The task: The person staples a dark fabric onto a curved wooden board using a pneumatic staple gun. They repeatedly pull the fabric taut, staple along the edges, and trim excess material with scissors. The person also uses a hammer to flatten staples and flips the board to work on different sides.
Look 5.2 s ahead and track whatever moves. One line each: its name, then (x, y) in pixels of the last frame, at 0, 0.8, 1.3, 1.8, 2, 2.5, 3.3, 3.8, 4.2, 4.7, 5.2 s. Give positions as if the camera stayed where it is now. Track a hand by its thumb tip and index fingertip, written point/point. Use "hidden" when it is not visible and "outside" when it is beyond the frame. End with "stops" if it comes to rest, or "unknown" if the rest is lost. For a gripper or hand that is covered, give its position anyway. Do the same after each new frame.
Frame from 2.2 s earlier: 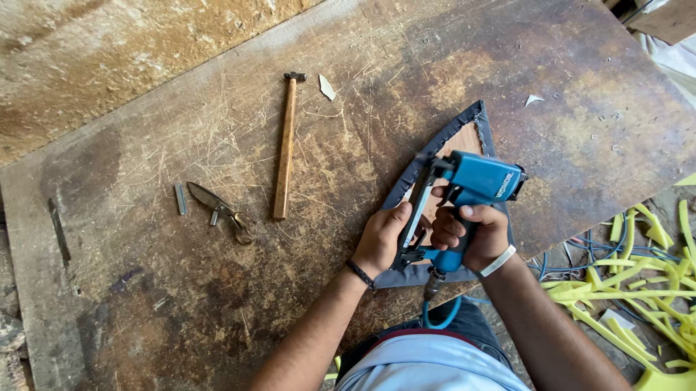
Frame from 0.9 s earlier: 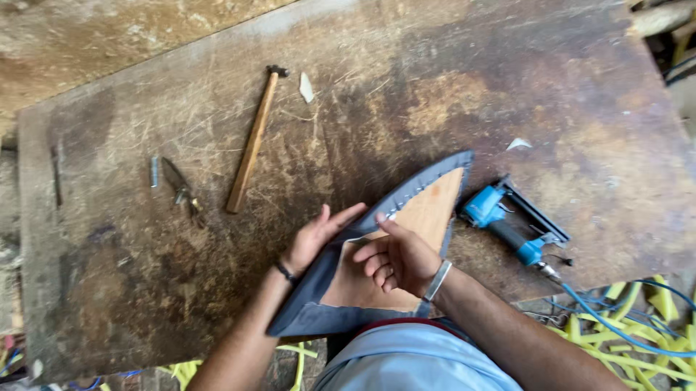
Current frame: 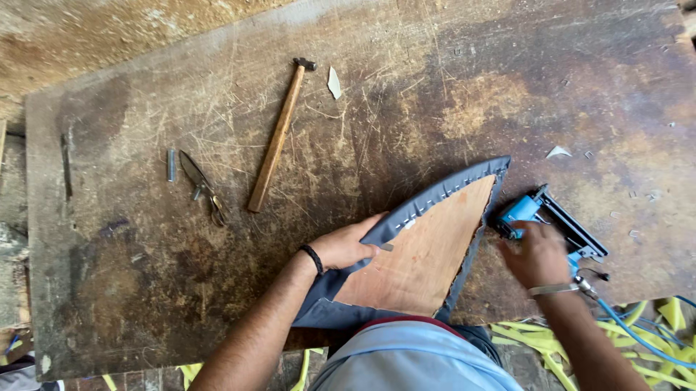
blue pneumatic staple gun: (544, 226) (445, 275) (432, 285) (548, 239) (541, 252) (541, 252) (539, 238) (414, 284) (398, 293) (390, 294) (374, 289)
curved wooden board with dark fabric: (413, 252) (394, 283) (395, 282) (399, 267) (407, 264) (417, 242) (409, 260) (389, 274) (384, 275) (382, 277) (384, 246)
left hand: (381, 253)/(394, 212) (383, 263)/(390, 222) (390, 279)/(395, 226) (323, 244)/(363, 240) (334, 227)/(373, 230) (353, 231)/(378, 231) (366, 264)/(374, 220) (366, 267)/(375, 232) (366, 277)/(365, 240) (366, 286)/(362, 247) (360, 308)/(361, 233)
right hand: (496, 245)/(517, 224) (441, 285)/(444, 283) (427, 299)/(435, 302) (524, 249)/(558, 219) (456, 249)/(451, 243) (355, 261)/(365, 284) (525, 262)/(558, 232) (425, 296)/(426, 282) (415, 302)/(429, 311) (405, 305)/(408, 297) (399, 308)/(414, 312)

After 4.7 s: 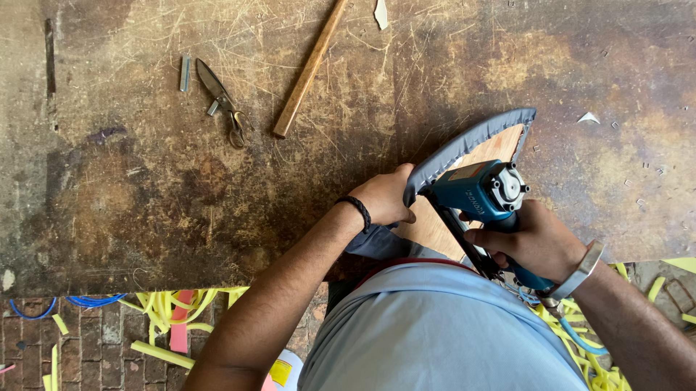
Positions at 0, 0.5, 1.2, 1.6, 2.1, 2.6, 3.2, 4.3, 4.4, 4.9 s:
blue pneumatic staple gun: (486, 215) (463, 208) (456, 214) (426, 217) (434, 214) (479, 212) (616, 239) outside outside outside
curved wooden board with dark fabric: (435, 212) (448, 178) (443, 181) (440, 179) (444, 180) (449, 186) (456, 192) (553, 177) stops
left hand: (412, 221)/(408, 182) (411, 240)/(411, 167) (381, 254)/(385, 186) (379, 250)/(390, 185) (382, 244)/(394, 187) (368, 221)/(381, 189) (358, 220)/(357, 216) (676, 285)/(656, 242) (695, 299)/(679, 250) (618, 190)/(637, 222)
right hand: (466, 238)/(467, 231) (458, 240)/(471, 246) (464, 252)/(477, 248) (445, 252)/(475, 258) (456, 251)/(473, 255) (485, 243)/(505, 256) (617, 268)/(581, 241) outside/(679, 234) outside/(692, 250) outside/(668, 184)

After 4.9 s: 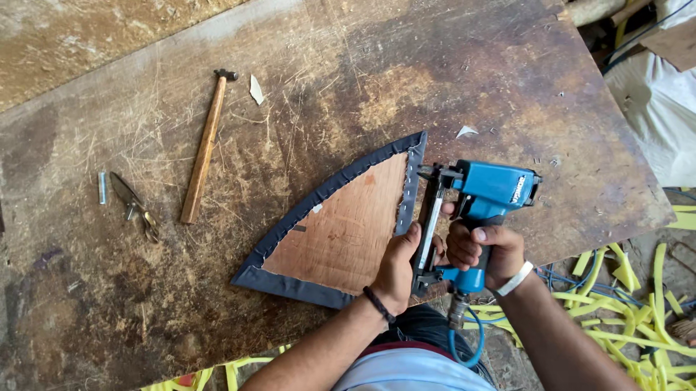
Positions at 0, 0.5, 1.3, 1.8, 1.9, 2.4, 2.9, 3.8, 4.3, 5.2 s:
blue pneumatic staple gun: (470, 215) (476, 174) (441, 203) stops
curved wooden board with dark fabric: (343, 228) (350, 218) (332, 231) (318, 233) (320, 230) (321, 237) (315, 237) (311, 286) outside outside
left hand: (410, 225)/(440, 248) (297, 231)/(268, 203) (262, 284)/(256, 280) (299, 251)/(288, 221) (314, 248)/(306, 214) (246, 266)/(226, 239) (241, 309)/(216, 260) (204, 320)/(208, 258) (316, 283)/(330, 262) (287, 319)/(304, 308)
right hand: (480, 234)/(445, 211) (482, 200)/(494, 167) (509, 225)/(497, 219) (343, 267)/(346, 232) (322, 280)/(323, 236) (391, 293)/(421, 237) (406, 284)/(412, 210) (413, 332)/(432, 319) outside outside

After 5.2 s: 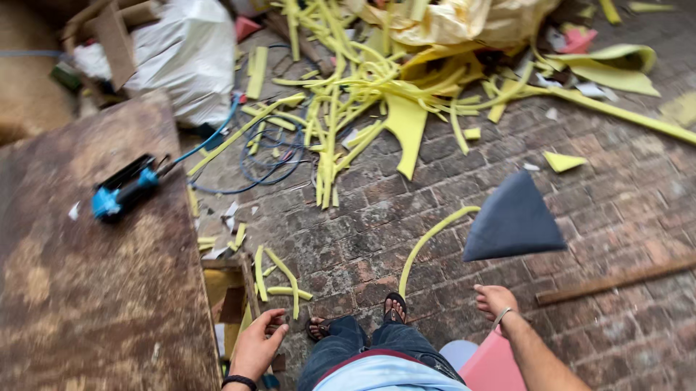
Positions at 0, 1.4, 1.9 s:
blue pneumatic staple gun: (125, 189) (125, 189) (192, 153)
left hand: (286, 327)/(282, 311) outside outside
right hand: (474, 280)/(476, 286) (212, 261)/(214, 247) (222, 161)/(214, 142)

